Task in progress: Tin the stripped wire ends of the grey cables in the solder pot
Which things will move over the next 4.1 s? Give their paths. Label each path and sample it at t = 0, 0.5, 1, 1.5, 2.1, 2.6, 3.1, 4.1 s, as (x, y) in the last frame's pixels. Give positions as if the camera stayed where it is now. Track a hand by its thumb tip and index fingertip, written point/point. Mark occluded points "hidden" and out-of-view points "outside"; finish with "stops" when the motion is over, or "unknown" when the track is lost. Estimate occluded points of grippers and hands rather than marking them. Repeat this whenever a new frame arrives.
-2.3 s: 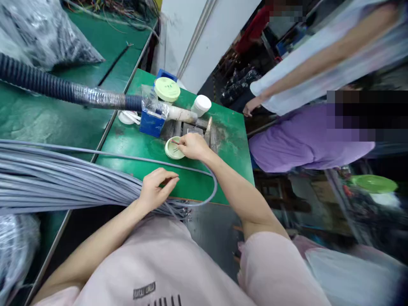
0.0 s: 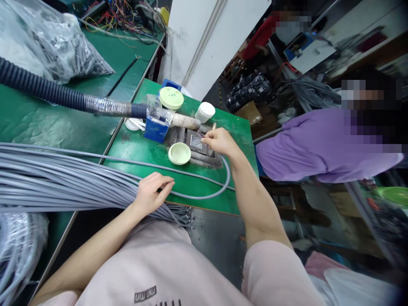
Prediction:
grey cable with stripped wire ends: (217, 193) (214, 187) (215, 190) (221, 224) (197, 186) (202, 224) (191, 222) (189, 233)
left hand: (172, 183)/(174, 182) (173, 183)/(175, 182) (173, 182)/(175, 181) (188, 176)/(185, 169) (190, 184)/(186, 171) (194, 195)/(194, 193) (184, 193)/(183, 191) (184, 206)/(184, 203)
right hand: (203, 141)/(205, 146) (204, 141)/(205, 145) (206, 142)/(208, 146) (187, 169)/(190, 178) (193, 188)/(194, 165) (186, 185)/(187, 183) (189, 178)/(185, 183) (172, 185)/(180, 183)

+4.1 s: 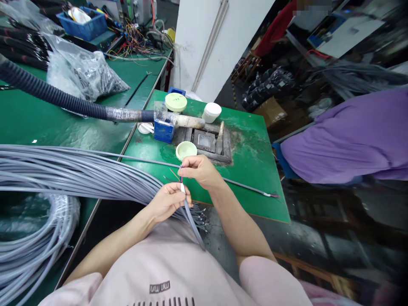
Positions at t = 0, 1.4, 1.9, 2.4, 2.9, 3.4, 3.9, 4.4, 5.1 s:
grey cable with stripped wire ends: (191, 218) (214, 173) (211, 175) (222, 168) (221, 157) (217, 157) (223, 217) (204, 227) (204, 234)
left hand: (185, 193)/(188, 193) (172, 176)/(176, 173) (173, 176)/(176, 174) (170, 175)/(172, 169) (171, 176)/(173, 166) (173, 175)/(175, 168) (182, 182)/(188, 177) (189, 192)/(195, 195) (195, 194)/(198, 194)
right hand: (174, 173)/(183, 173) (194, 135)/(193, 142) (189, 137)/(189, 143) (209, 125)/(206, 131) (214, 125)/(213, 129) (210, 128)/(209, 131) (211, 179)/(200, 173) (205, 210)/(195, 203) (195, 209)/(200, 222)

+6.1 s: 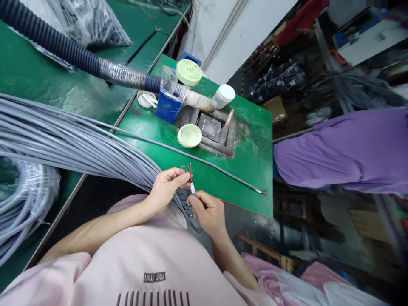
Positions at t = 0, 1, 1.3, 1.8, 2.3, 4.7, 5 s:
grey cable with stripped wire ends: (197, 225) (205, 218) (205, 218) (205, 217) (201, 214) (213, 179) (217, 175)
left hand: (191, 174)/(187, 180) (189, 174)/(186, 176) (189, 172)/(186, 176) (186, 174)/(182, 174) (178, 165)/(178, 173) (154, 211)/(161, 208) (185, 180)/(183, 182)
right hand: (190, 196)/(191, 208) (198, 188)/(191, 200) (197, 187)/(191, 199) (196, 187)/(191, 199) (193, 189)/(191, 201) (212, 124)/(211, 128) (217, 126)/(218, 131)

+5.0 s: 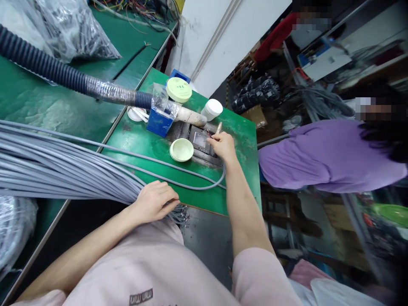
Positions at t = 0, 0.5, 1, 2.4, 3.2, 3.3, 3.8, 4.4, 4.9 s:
grey cable with stripped wire ends: (209, 187) (210, 187) (210, 238) (206, 225) hidden hidden hidden hidden hidden
grey cable with stripped wire ends: (159, 162) (159, 162) (159, 162) (166, 163) (188, 218) (184, 221) (188, 217) (191, 217) (186, 215)
left hand: (178, 199)/(177, 200) (177, 199)/(176, 200) (194, 191)/(196, 190) (195, 183)/(196, 175) (191, 212)/(188, 208) (188, 212)/(186, 212) (182, 203)/(178, 197) (177, 188)/(170, 187) (180, 194)/(176, 193)
right hand: (207, 139)/(208, 143) (208, 140)/(211, 147) (195, 186)/(194, 159) (224, 244)/(226, 260) (187, 223)/(180, 219) (180, 229)/(176, 228) (184, 220)/(181, 227) (185, 219)/(183, 226) (182, 215)/(183, 226)

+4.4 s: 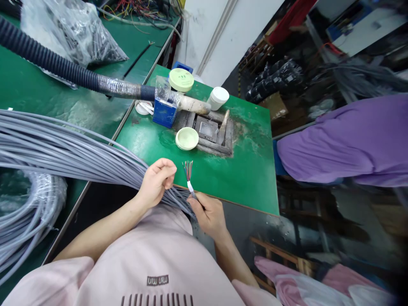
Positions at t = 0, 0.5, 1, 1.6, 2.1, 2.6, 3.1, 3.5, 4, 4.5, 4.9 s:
grey cable with stripped wire ends: (196, 199) (192, 196) (190, 194) (202, 217) (203, 217) (217, 195) (214, 185) (220, 181) (221, 176) (222, 177) (215, 180)
left hand: (181, 168)/(175, 169) (183, 173)/(180, 174) (183, 170)/(181, 172) (188, 186)/(190, 187) (196, 184)/(191, 187) (178, 174)/(181, 167) (179, 177)/(182, 173) stops
right hand: (191, 198)/(189, 207) (187, 196)/(190, 207) (187, 195)/(187, 205) (191, 192)/(186, 201) (194, 183)/(193, 187) (198, 144)/(206, 151) (192, 138)/(194, 141) (207, 131)/(213, 135) (216, 131)/(216, 133) (215, 128)/(220, 132) (195, 137)/(196, 140)

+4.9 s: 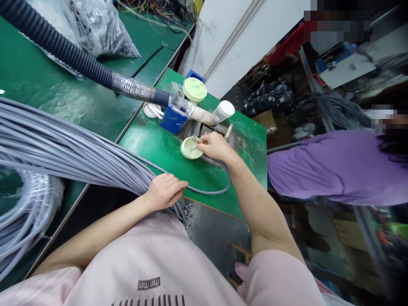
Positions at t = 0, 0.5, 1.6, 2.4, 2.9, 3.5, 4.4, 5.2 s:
grey cable with stripped wire ends: (217, 192) (221, 192) (230, 201) (228, 217) (207, 218) (200, 229) (191, 220) (193, 216)
left hand: (183, 188)/(188, 185) (183, 189)/(188, 185) (187, 186)/(192, 183) (205, 177)/(205, 177) (206, 194)/(209, 198) (204, 207)/(203, 213) (187, 193)/(192, 196) (190, 184)/(191, 190)
right hand: (201, 147)/(201, 150) (215, 141)/(217, 147) (226, 148)/(234, 155) (214, 185)/(205, 167) (207, 191)/(201, 183) (222, 168)/(214, 177) (208, 186)/(203, 191) (200, 200)/(188, 197)

